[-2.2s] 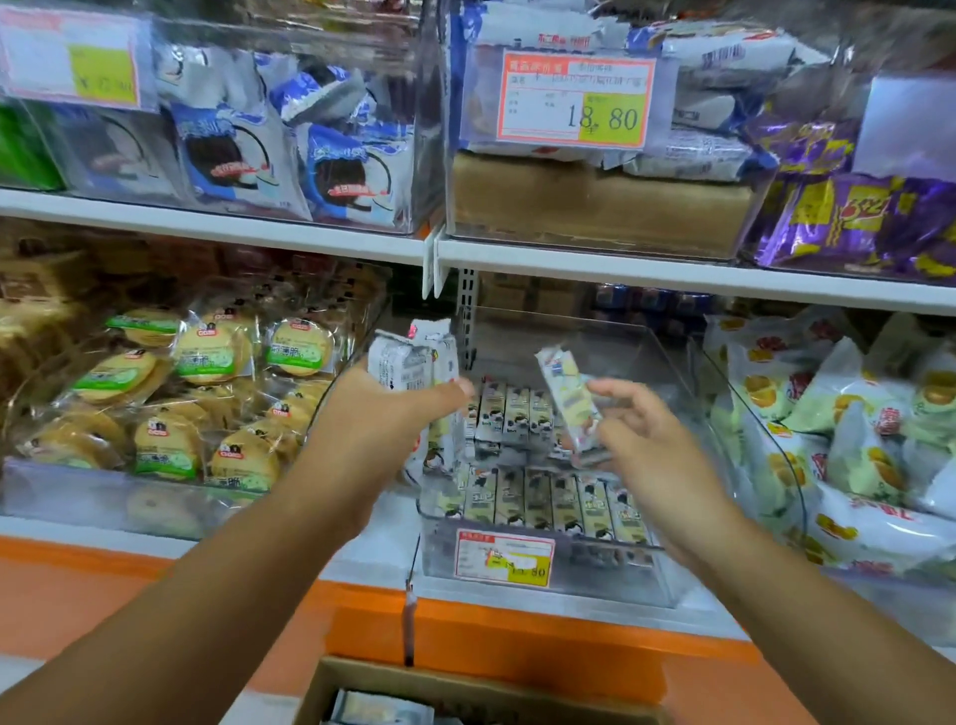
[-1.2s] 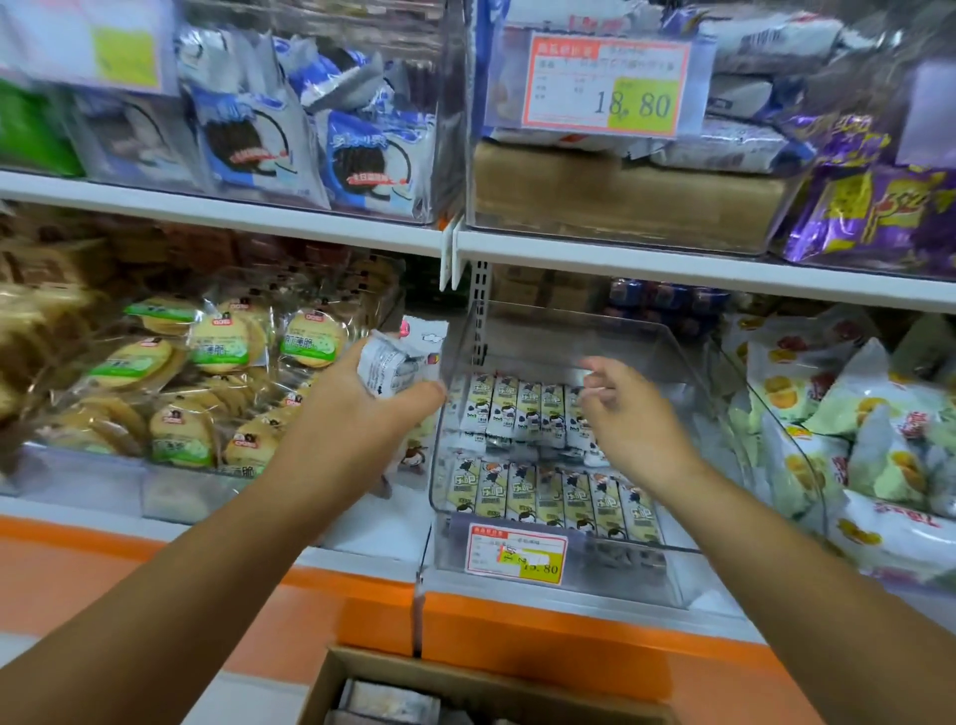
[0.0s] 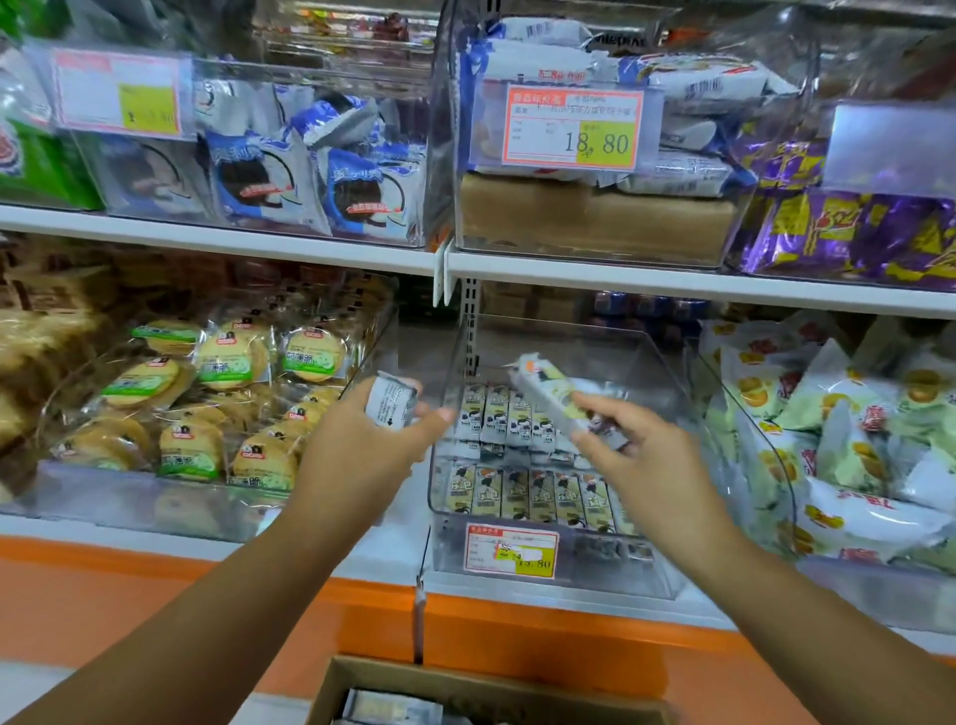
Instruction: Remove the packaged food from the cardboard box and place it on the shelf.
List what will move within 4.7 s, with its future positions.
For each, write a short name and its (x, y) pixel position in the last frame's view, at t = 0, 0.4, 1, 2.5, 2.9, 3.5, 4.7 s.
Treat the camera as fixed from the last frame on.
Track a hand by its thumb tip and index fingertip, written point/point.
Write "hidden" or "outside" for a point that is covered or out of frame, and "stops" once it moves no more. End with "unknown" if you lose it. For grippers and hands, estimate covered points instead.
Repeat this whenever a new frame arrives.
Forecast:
small white-green snack packet: (565, 404) (589, 412) (585, 422) stops
small white-green snack packet: (391, 404) (407, 446) (405, 446) (551, 507) (559, 505) (603, 435) (607, 426)
left hand: (451, 406)/(429, 398) (453, 455)/(445, 436) (457, 451)/(446, 432) (526, 455)/(519, 482) (549, 534)/(562, 507) (513, 446)/(512, 404) (448, 507)/(443, 470)
right hand: (576, 430)/(566, 388) (596, 421)/(600, 404) (586, 439)/(589, 414) (566, 546)/(566, 504) (576, 499)/(590, 415) (586, 481)/(597, 407) (625, 437)/(628, 391)

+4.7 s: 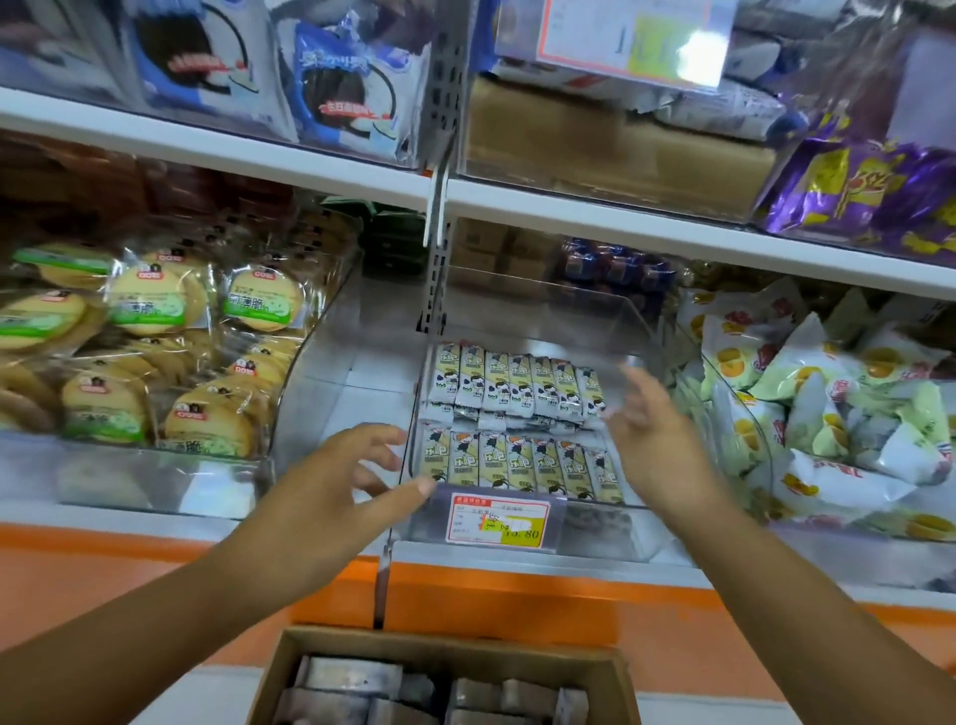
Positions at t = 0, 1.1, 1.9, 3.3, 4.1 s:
small white-green snack packet: hidden outside outside (517, 403) (447, 448)
small white-green snack packet: hidden hidden outside (362, 425) (397, 437)
small white-green snack packet: hidden hidden hidden (315, 418) (342, 451)
left hand: (431, 477)/(421, 435) outside outside (398, 408)/(359, 388) (445, 408)/(388, 378)
right hand: (612, 403)/(615, 356) outside outside (509, 409)/(516, 369) (478, 408)/(465, 385)

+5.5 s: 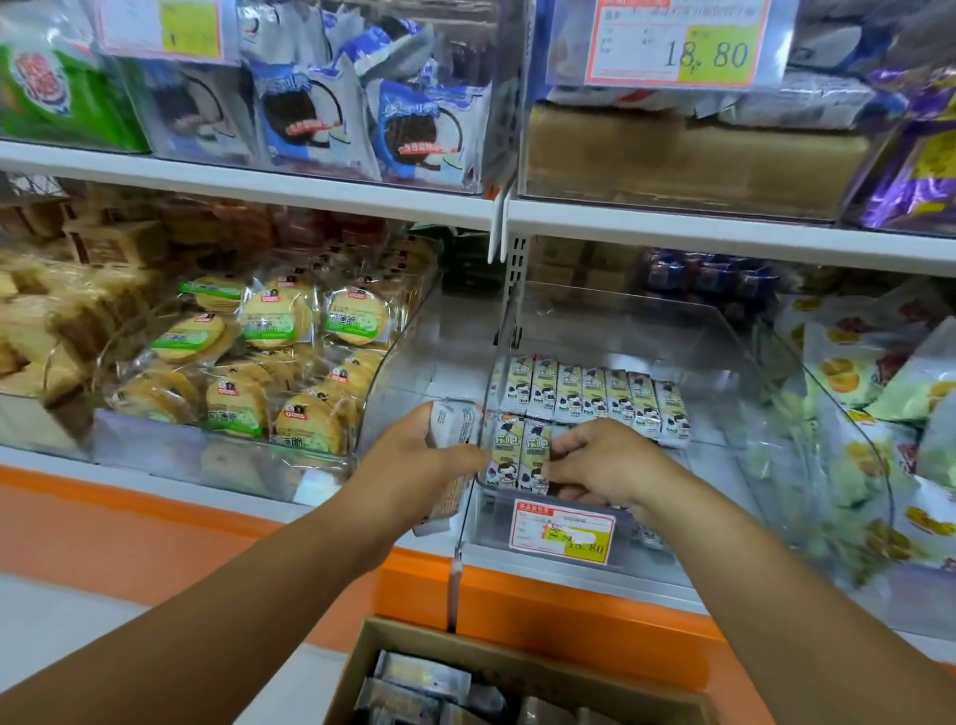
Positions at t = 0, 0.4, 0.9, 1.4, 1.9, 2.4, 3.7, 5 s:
small white-green snack packet: (448, 456) (450, 436) (527, 422) (559, 419) (622, 418) (568, 463) hidden (572, 460)
left hand: (491, 453)/(473, 439) (470, 401)/(472, 384) (505, 392)/(498, 361) (516, 415)/(519, 372) (510, 420)/(495, 362) (490, 442)/(489, 375) outside/(449, 723) outside
right hand: (540, 474)/(546, 450) (569, 402)/(559, 400) (536, 470)/(540, 422) (579, 429)/(566, 376) (626, 403)/(638, 377) (564, 469)/(561, 433) outside outside

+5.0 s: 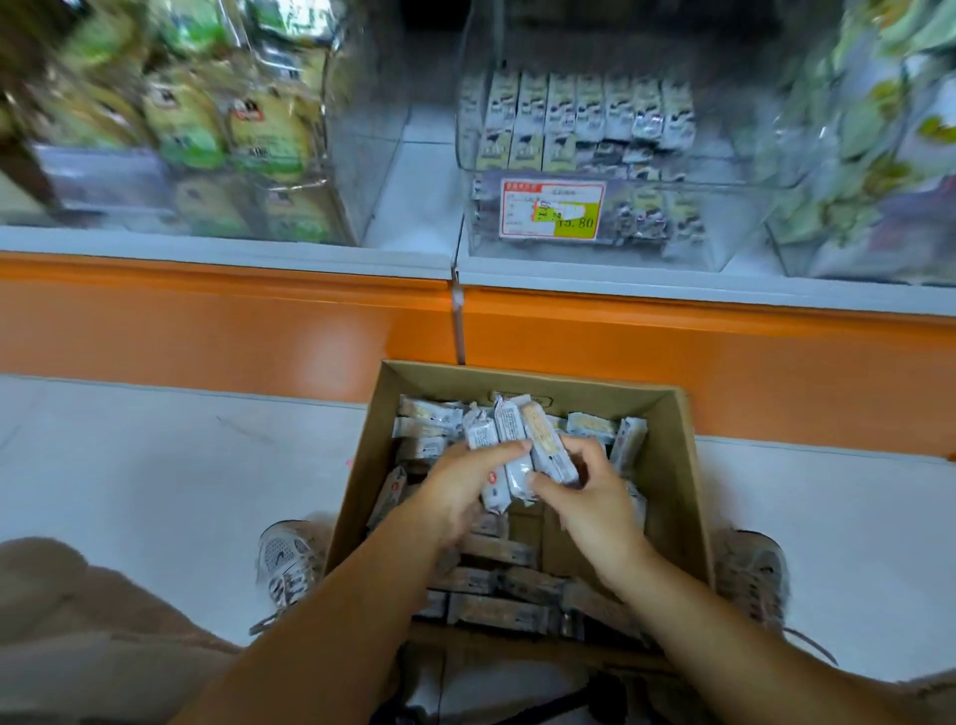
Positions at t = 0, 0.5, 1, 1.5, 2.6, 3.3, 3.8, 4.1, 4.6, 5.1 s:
small white-green snack packet: (548, 442) (597, 331) (680, 68) (597, 160) hidden hidden (593, 154) stops
small white-green snack packet: (514, 445) (509, 272) (509, 45) (421, 29) (617, 53) (599, 92) (643, 134) (630, 157) hidden hidden
small white-green snack packet: (485, 456) (465, 286) (452, 128) (379, 104) (502, 155) (475, 153) (436, 109) (437, 105) (566, 142) (608, 155)
left hand: (540, 444)/(524, 447) (542, 278)/(525, 256) (548, 93)/(511, 66) (446, 80)/(416, 77) (592, 49)/(585, 52) (550, 73)/(542, 72) (499, 83)/(468, 56) (469, 87)/(472, 53) (614, 133)/(619, 32) (606, 139)/(633, 78)
right hand: (529, 472)/(544, 443) (612, 338)/(587, 315) (675, 92)/(679, 67) (607, 169)/(602, 149) (631, 136)/(613, 77) (591, 155)/(601, 55) (642, 152)/(674, 148) (609, 183)/(645, 192) (632, 24)/(614, 53) (669, 89)/(654, 5)

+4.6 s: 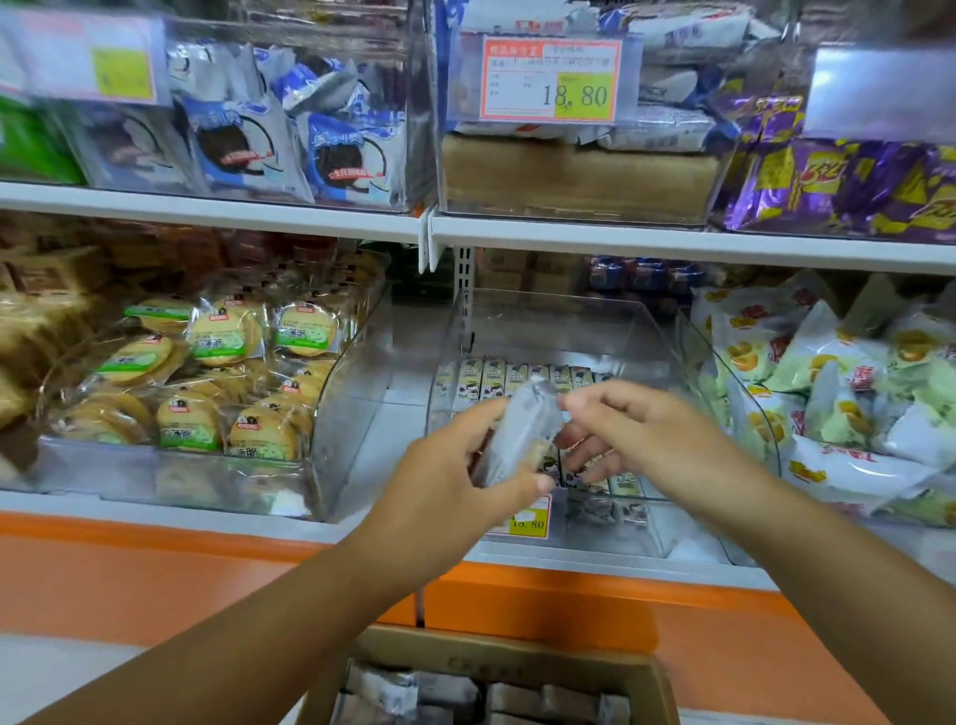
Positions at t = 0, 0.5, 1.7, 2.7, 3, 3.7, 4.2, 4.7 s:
small white-green snack packet: (520, 435) (563, 449) (601, 458) stops
left hand: (552, 479)/(549, 408) (546, 481)/(563, 437) (444, 433)/(441, 374) outside outside outside outside (479, 715)/(475, 694)
right hand: (559, 404)/(548, 413) (592, 445)/(574, 386) (603, 466)/(609, 441) outside outside outside outside outside/(517, 715)

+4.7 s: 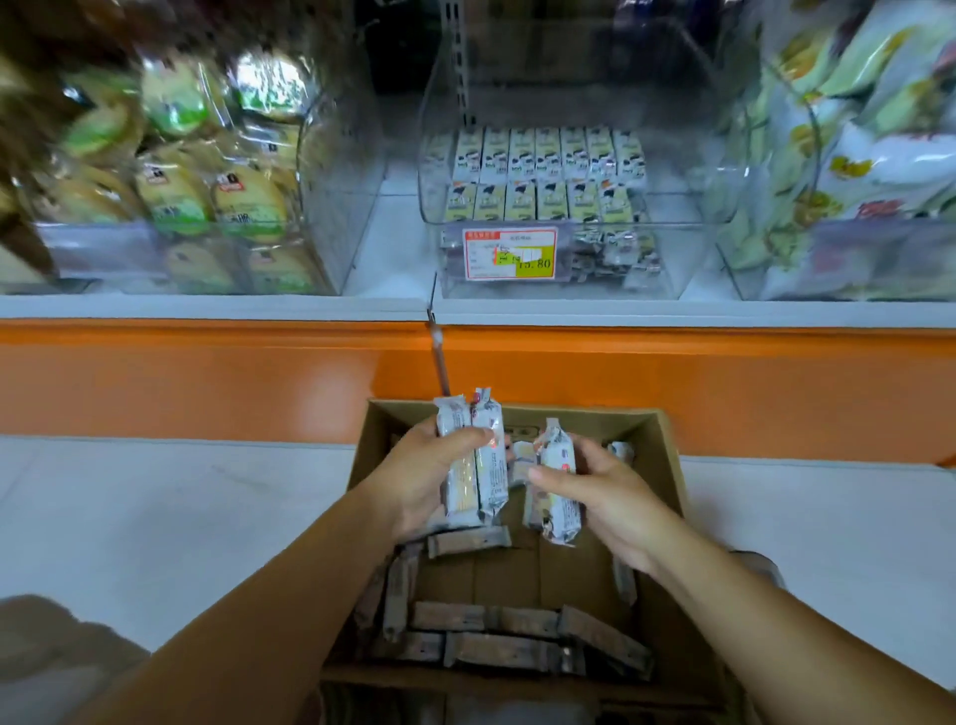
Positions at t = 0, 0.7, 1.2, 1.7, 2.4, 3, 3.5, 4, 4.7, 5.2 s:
small white-green snack packet: (557, 481) (629, 223) (655, 174) (664, 189) (645, 217) (637, 191) (626, 153) (626, 153) (626, 153) hidden
small white-green snack packet: (488, 453) (521, 239) (389, 159) (399, 176) (402, 179) (447, 153) (451, 145) (465, 125) (433, 67) hidden
small white-green snack packet: (457, 460) (471, 223) (341, 134) (355, 151) (362, 154) (399, 141) (380, 180) (362, 149) (416, 158) (471, 135)
left hand: (498, 436)/(495, 429) (568, 216)/(536, 149) (423, 145)/(385, 139) (431, 164)/(399, 152) (433, 171)/(398, 162) (481, 141)/(454, 105) (438, 126)/(431, 121) (414, 152)/(397, 131) (416, 125)/(435, 119) (451, 109)/(432, 78)
right hand: (523, 478)/(533, 441) (616, 222)/(617, 132) (647, 159)/(648, 127) (661, 164)/(638, 145) (653, 197)/(617, 185) (472, 205)/(475, 149) (461, 215)/(453, 128) (472, 119)/(478, 112) (443, 127)/(455, 117) (507, 157)/(491, 121)

